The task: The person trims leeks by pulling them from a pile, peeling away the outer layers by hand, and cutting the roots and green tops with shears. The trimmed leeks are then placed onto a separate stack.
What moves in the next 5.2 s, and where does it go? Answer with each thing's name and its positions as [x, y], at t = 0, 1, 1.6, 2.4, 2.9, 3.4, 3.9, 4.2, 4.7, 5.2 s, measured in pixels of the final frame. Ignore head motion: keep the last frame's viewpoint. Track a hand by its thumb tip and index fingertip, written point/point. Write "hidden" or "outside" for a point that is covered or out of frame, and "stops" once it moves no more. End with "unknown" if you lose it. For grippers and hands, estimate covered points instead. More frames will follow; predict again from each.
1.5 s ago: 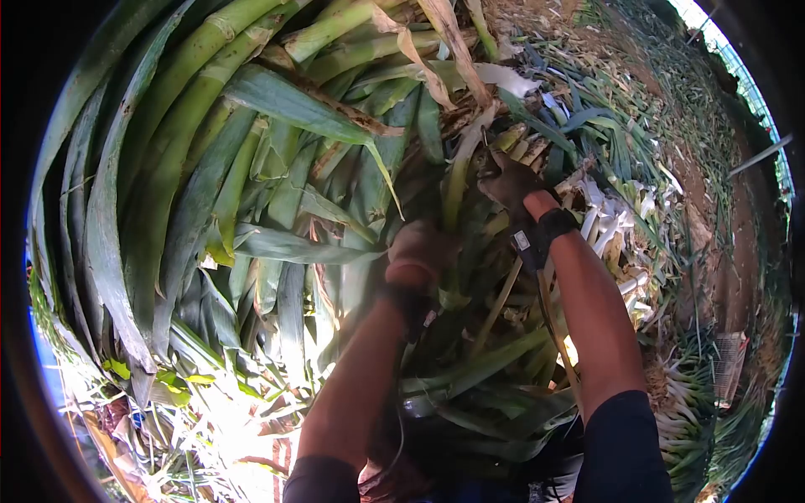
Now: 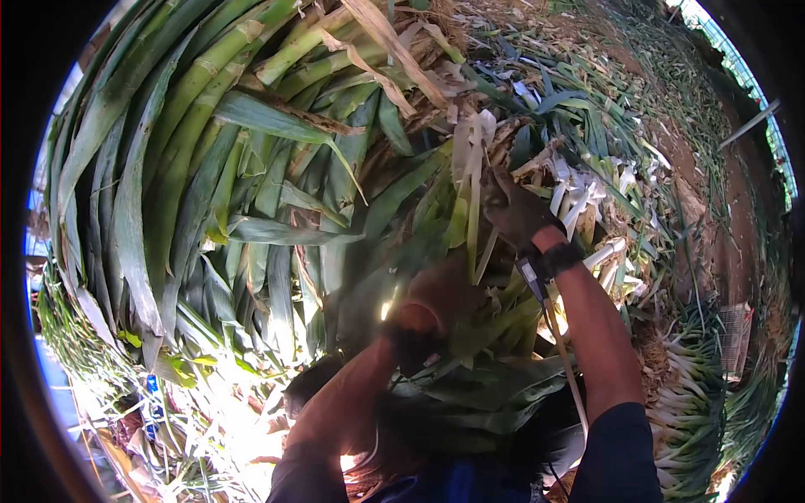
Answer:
slim metal trimming tool: [491, 170] [528, 244] [539, 238] [506, 235] [510, 223] [494, 223] [486, 156] [488, 140] [502, 168] [522, 259]
leek with ragged pale skin: [463, 207] [484, 191] [491, 89] [513, 85] [513, 85] [513, 85] hidden hidden hidden hidden
slender curved leek: hidden [451, 155] [451, 155] [451, 155] [462, 155] [465, 173] [469, 174] [463, 175] [473, 176] [507, 212]
left hand: [480, 295]/[472, 267] [461, 248]/[436, 208] [477, 69]/[471, 74] [430, 170]/[417, 166] [439, 190]/[421, 175] [438, 212]/[420, 204] [437, 221]/[423, 216] [429, 219]/[422, 219] [436, 223]/[426, 219] [473, 252]/[458, 250]
right hand: [492, 210]/[498, 172] [537, 306]/[548, 257] [541, 301]/[550, 253] [513, 299]/[522, 247] [517, 292]/[523, 243] [501, 293]/[509, 241] [484, 202]/[493, 169] [482, 169]/[490, 143] [520, 218]/[517, 180] [548, 327]/[551, 273]

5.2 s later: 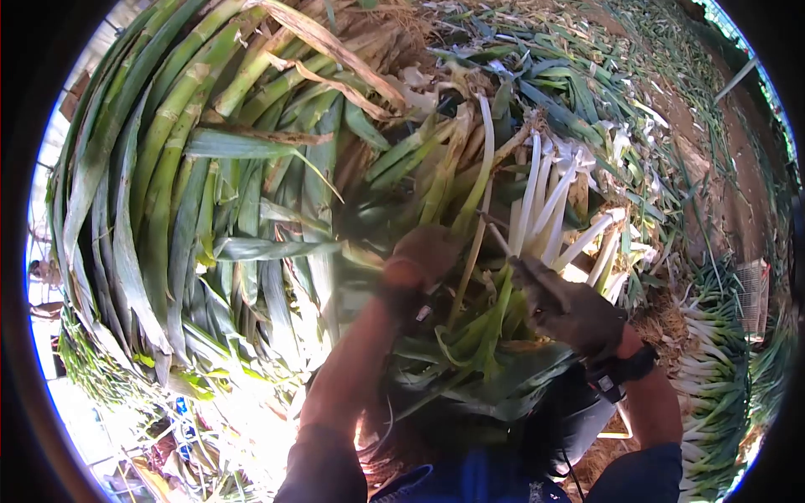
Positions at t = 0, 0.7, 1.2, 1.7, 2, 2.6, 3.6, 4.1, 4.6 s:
slim metal trimming tool: [501, 240] [472, 255] [472, 231] [493, 138] [484, 110] [514, 197] [547, 182] [544, 277] [516, 287]
slender curved leek: [474, 195] [471, 196] [470, 189] [472, 189] [473, 188] [479, 160] [506, 185] [476, 195] [479, 198]
left hand: [456, 239]/[443, 238] [452, 238]/[440, 237] [460, 236]/[439, 235] [452, 237]/[448, 233] [450, 242]/[444, 234] [461, 221]/[443, 219] [495, 234]/[485, 225] [458, 238]/[459, 238] [456, 250]/[459, 240]
right hand: [537, 309]/[535, 251] [499, 312]/[499, 259] [493, 291]/[497, 237] [501, 182]/[506, 145] [491, 139]/[494, 125] [545, 256]/[533, 206] [558, 239]/[556, 198] [576, 338]/[562, 301] [560, 342]/[545, 307]

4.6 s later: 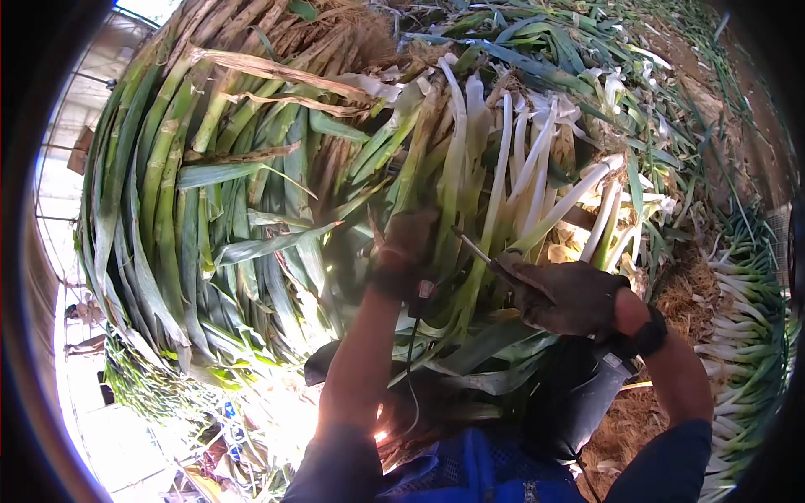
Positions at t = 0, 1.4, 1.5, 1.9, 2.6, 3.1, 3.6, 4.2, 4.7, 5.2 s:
slim metal trimming tool: [478, 253] [500, 185] [489, 190] [455, 183] [418, 239] [398, 235] [431, 119] [426, 155] [420, 240] [442, 119]
slender curved leek: [453, 170] [479, 161] [483, 172] [477, 175] stops
left hand: [433, 224]/[438, 214] [477, 256]/[461, 221] [480, 277]/[469, 238] [394, 250]/[380, 238] [458, 271]/[461, 260] [390, 239]/[384, 239] [400, 231]/[384, 222] [414, 232]/[393, 214] [410, 240]/[395, 224] [415, 242]/[402, 227]
right hand: [533, 309]/[516, 272] [534, 253]/[526, 198] [522, 262]/[509, 205] [497, 248]/[480, 195] [452, 285]/[446, 231] [418, 281]/[421, 231] [430, 159]/[442, 121] [447, 207]/[442, 158] [456, 303]/[447, 238] [454, 160]/[458, 119]

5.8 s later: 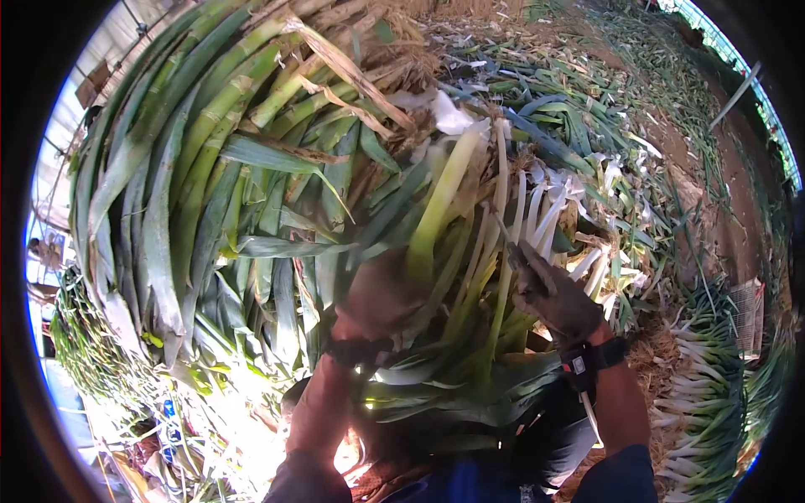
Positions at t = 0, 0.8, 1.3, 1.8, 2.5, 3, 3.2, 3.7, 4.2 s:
slim metal trimming tool: [506, 234] [475, 225] hidden hidden hidden hidden hidden hidden [620, 305]
thick long leek: [439, 205] [463, 298] [472, 328] [137, 340] hidden [97, 431] [90, 435] [502, 269] [526, 250]
left hand: [420, 297]/[425, 262] [421, 441]/[424, 395] [403, 474]/[392, 420] [170, 483]/[169, 459] unknown
right hand: [520, 297]/[526, 242] [472, 261]/[473, 222] [564, 236]/[562, 216] [577, 262]/[578, 219] [466, 401]/[449, 359] [455, 393]/[441, 372] [452, 403]/[443, 384] [546, 398]/[553, 356] [604, 365]/[625, 322]

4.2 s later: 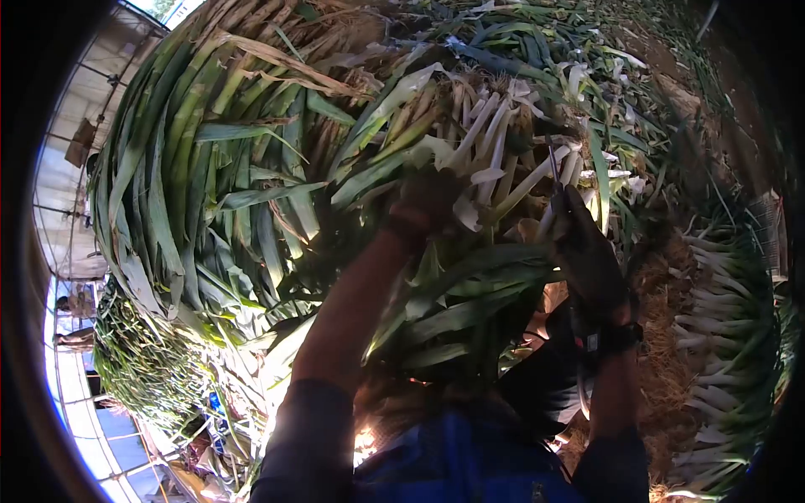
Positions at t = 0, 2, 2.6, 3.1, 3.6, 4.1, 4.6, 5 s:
slim metal trimming tool: [555, 170] [601, 174] [500, 172] [437, 159] [402, 160] [433, 125] [377, 183] [420, 133]
thick long leek: [463, 148] [474, 130] hidden hidden hidden hidden hidden hidden
long narrow green leaf: hidden [552, 142] [556, 83] stops
left hand: [458, 222]/[459, 184] [481, 11]/outside [458, 229]/[453, 210] [363, 175]/[363, 173] [372, 180]/[357, 175] [370, 187]/[357, 173] [357, 186]/[351, 177] [359, 187]/[355, 173]
right hand: [555, 241]/[571, 191] [596, 236]/[604, 193] [517, 242]/[524, 185] [452, 214]/[452, 167] [404, 207]/[414, 173] [425, 151]/[447, 127] [385, 220]/[400, 182] [411, 170]/[424, 145]

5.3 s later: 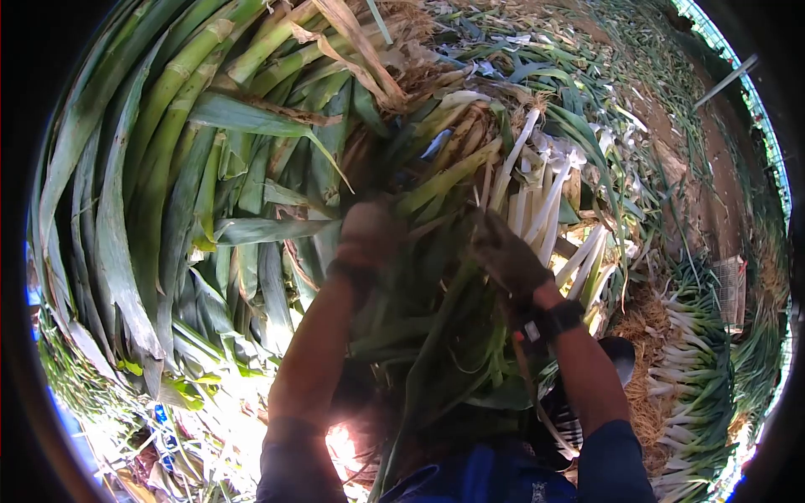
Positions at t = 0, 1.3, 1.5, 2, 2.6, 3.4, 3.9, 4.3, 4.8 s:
slim metal trimming tool: [478, 204] [489, 94] [482, 80] [493, 181] [455, 203] [463, 118] [461, 105] [476, 191] [477, 242]
leek with brownish skin: [440, 184] [435, 131] [448, 117] [440, 135] [437, 153] [435, 169] [436, 168] [454, 146] [454, 167]
left hand: [401, 225]/[393, 203] [404, 206]/[389, 190] [432, 167]/[411, 158] [444, 201]/[428, 190] [423, 209]/[407, 191] [423, 247]/[410, 219] [431, 231]/[410, 209] [436, 224]/[433, 205] [450, 233]/[440, 207]
right hand: [475, 246]/[487, 212] [479, 125]/[483, 101] [480, 123]/[482, 92] [497, 236]/[506, 194] [469, 257]/[474, 208] [463, 150]/[469, 128] [464, 139]/[468, 113] [510, 248]/[499, 200] [505, 306]/[503, 250]

